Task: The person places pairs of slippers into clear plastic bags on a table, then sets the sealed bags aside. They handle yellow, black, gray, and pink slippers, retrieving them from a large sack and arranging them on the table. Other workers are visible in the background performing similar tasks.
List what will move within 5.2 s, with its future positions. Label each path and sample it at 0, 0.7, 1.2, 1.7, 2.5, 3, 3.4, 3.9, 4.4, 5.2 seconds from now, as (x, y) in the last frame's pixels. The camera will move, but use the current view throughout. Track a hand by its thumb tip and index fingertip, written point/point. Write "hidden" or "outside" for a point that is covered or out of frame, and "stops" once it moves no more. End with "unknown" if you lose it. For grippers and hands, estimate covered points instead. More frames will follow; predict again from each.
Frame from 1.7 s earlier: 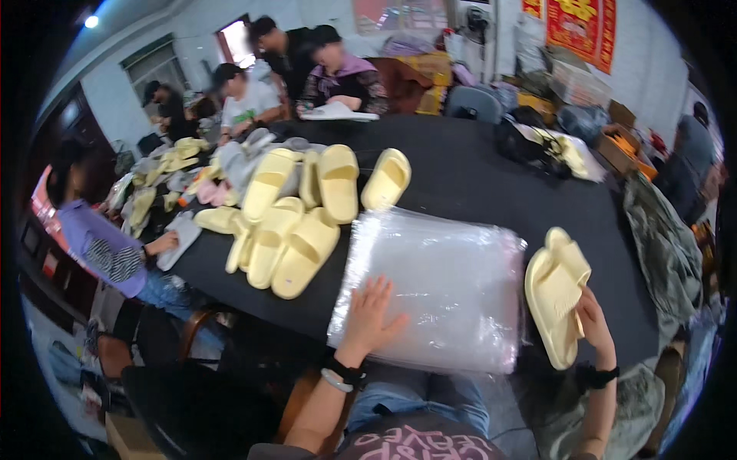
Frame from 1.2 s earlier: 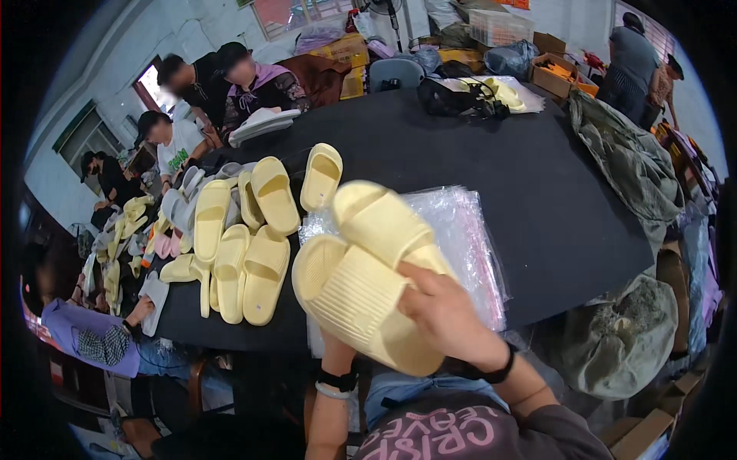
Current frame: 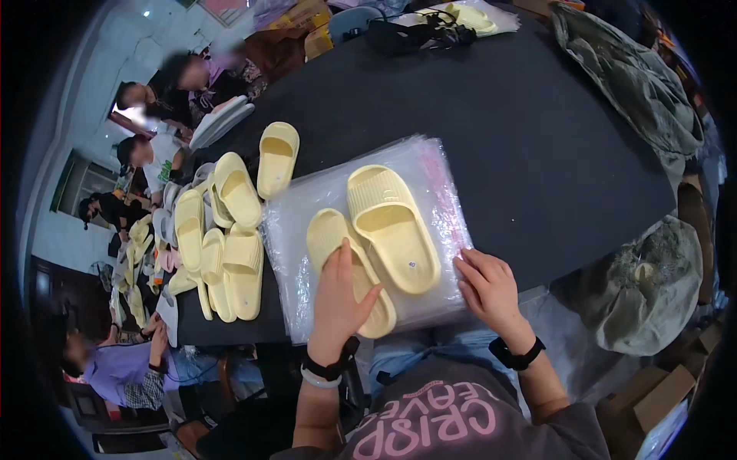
pair of loose yellow slippers: (372, 247) (362, 234) stops
large green woven sack: (631, 86) (631, 86) (631, 86) (631, 86) (631, 86) (631, 86) (631, 86) (624, 80) (616, 95) (643, 103)
left hand: (376, 286)/(346, 240) (331, 278)/(315, 255) (342, 346)/(343, 340) (387, 399)/(386, 392) (406, 336)/(404, 331) (432, 270)/(429, 266) (458, 231)/(447, 232) (563, 47)/(532, 35) (620, 104)/(625, 92) (675, 139)/(680, 131)
right hand: (464, 282)/(461, 260) (467, 281)/(466, 250) (511, 367)/(514, 357) (486, 441)/(484, 438) (556, 445)/(555, 441) (631, 307)/(627, 299) unknown

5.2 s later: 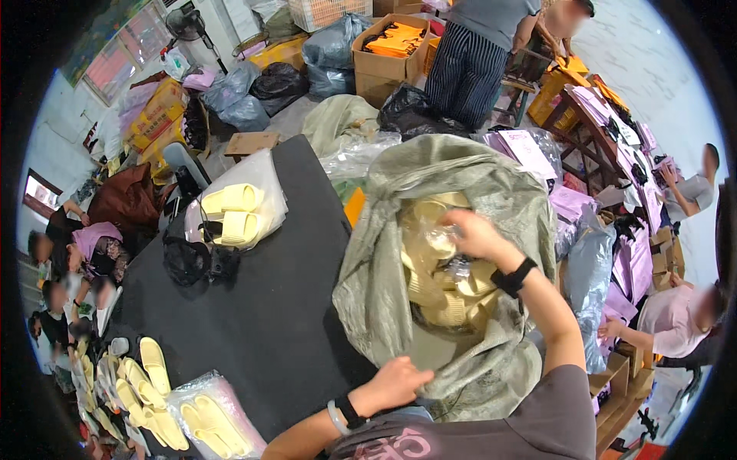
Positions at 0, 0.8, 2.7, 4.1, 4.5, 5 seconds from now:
large green woven sack: (447, 264) (434, 276) (427, 286) (436, 285) stops
bagged pair of yellow slippers: hidden (423, 281) (266, 330) stops
bagged pair of yellow slippers: hidden hidden (414, 266) (207, 316) stops
left hand: (411, 389)/(426, 379) (362, 395)/(364, 370) (348, 397)/(356, 380) (343, 398)/(352, 381) stops
right hand: (452, 244)/(443, 222) (422, 248)/(420, 243) (415, 283)/(449, 266) (436, 301)/(444, 277) (444, 309)/(430, 284) (445, 314)/(444, 285)

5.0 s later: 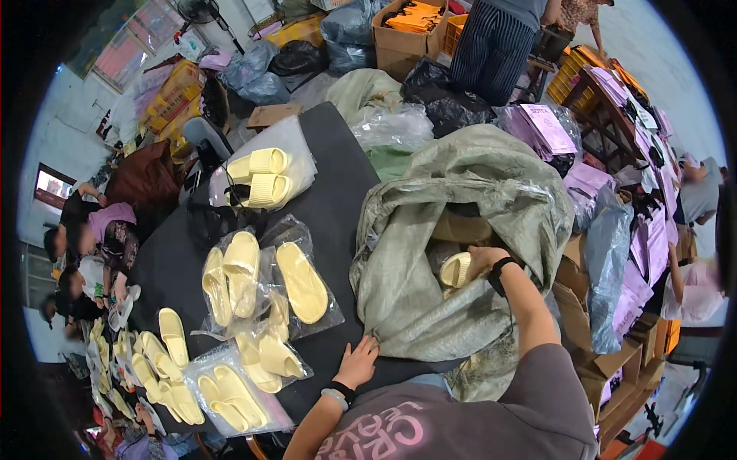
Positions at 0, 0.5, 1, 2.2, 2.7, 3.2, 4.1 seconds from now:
large green woven sack: (461, 244) (457, 250) (439, 273) (455, 262) stops
bagged pair of yellow slippers: hidden hidden (454, 213) (289, 254) stops
bagged pair of yellow slippers: (458, 269) (474, 288) (489, 265) (337, 301) (339, 322) (302, 366) (211, 374)
left hand: (372, 368)/(378, 349) (373, 363)/(381, 344) (379, 359)/(389, 338) (346, 329)/(359, 318) (313, 355)/(284, 331) (313, 383)/(295, 359) (214, 396)/(205, 405)
right hand: (471, 278)/(469, 250) (490, 295)/(498, 277) (511, 219)/(511, 209) (366, 271)/(359, 263) (354, 323)/(349, 298) (298, 390)/(284, 353) (445, 289)/(454, 273)

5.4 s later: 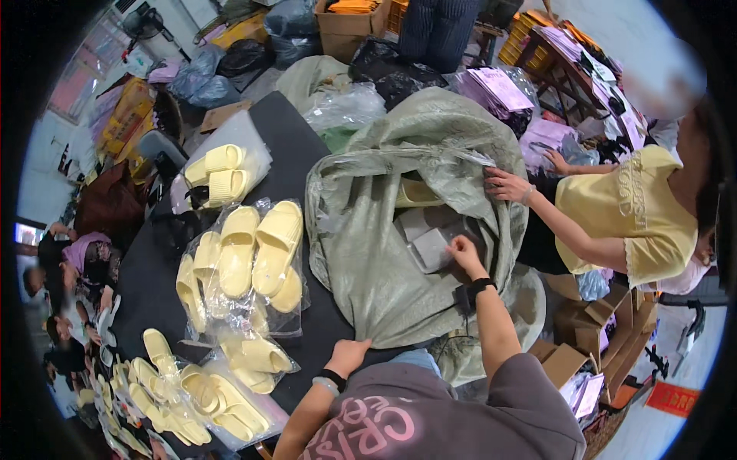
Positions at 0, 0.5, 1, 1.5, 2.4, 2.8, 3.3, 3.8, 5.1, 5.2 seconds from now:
large green woven sack: (415, 219) (420, 223) (435, 214) (419, 220) (410, 206) (408, 210) (413, 216) (420, 220) (420, 227) (412, 227)
bagged pair of gray slippers: (432, 238) (449, 239) (278, 289) (231, 330) (231, 330) (231, 330) (231, 330) (231, 330) hidden hidden
bagged gray and yellow slippers: hidden hidden hidden hidden hidden hidden (415, 213) (429, 257) (236, 352) (236, 352)
left hand: (362, 348)/(366, 344) (366, 341)/(369, 338) (372, 331)/(375, 326) (367, 340)/(368, 337) (358, 356)/(362, 349) (359, 355)/(362, 348) (355, 347)/(359, 340) (358, 340)/(359, 334) (358, 344)/(360, 339) (357, 345)/(359, 340)
right hand: (447, 247)/(453, 247) (486, 238)/(496, 242) (293, 352)/(297, 355) (374, 268)/(371, 260) (439, 176)/(438, 172) (440, 177)/(443, 174) (427, 228)/(430, 216) (446, 294)/(444, 284) (425, 229)/(425, 225) (437, 212)/(437, 208)

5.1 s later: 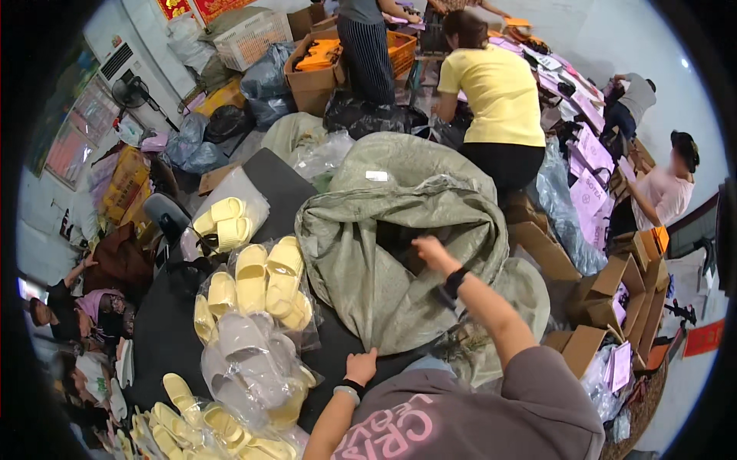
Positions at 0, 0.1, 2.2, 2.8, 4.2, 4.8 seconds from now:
large green woven sack: (401, 242) (394, 243) (384, 248) (394, 245) (403, 232) (397, 256)
bagged gray, pink and black slippers: hidden hidden (384, 234) (399, 248) (217, 367) (204, 372)
left hand: (370, 361)/(371, 356) (369, 362)/(370, 357) (371, 372)/(371, 367) (369, 368)/(370, 361) (384, 353)/(384, 345) (392, 343)/(397, 332)
right hand: (405, 242)/(405, 239) (413, 225)/(412, 223) (393, 208)/(401, 211) (427, 222)/(427, 221) (259, 361)/(249, 345) (185, 344)/(190, 346)

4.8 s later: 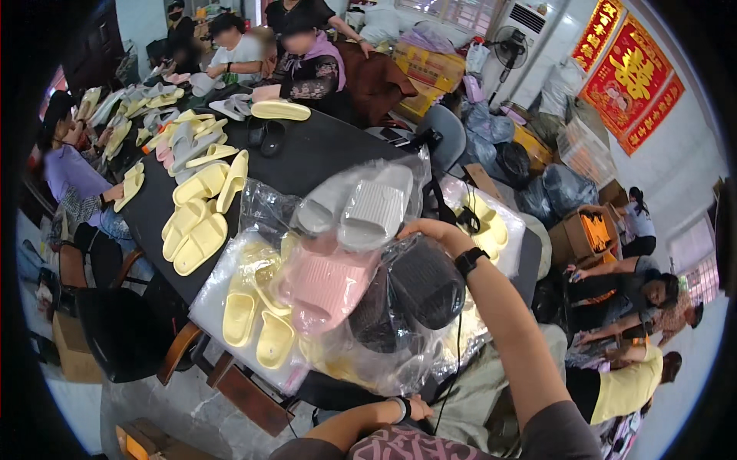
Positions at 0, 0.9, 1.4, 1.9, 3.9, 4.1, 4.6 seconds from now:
bagged gray, pink and black slippers: (363, 259) (347, 245) stops
bagged pair of light gray slippers: hidden hidden hidden hidden (445, 353) (423, 346) (415, 352)
left hand: (419, 417)/(427, 416) (408, 413)/(411, 413) (400, 409)/(401, 407) (396, 411)/(396, 407) (400, 417)/(405, 408) (405, 418)/(415, 408) (423, 422)/(432, 418)
right hand: (398, 235)/(392, 239) (495, 342)/(489, 334) (526, 394)/(529, 391) (518, 380)/(525, 383) (459, 393)/(491, 362) (419, 386)/(448, 357) (490, 403)/(499, 404)

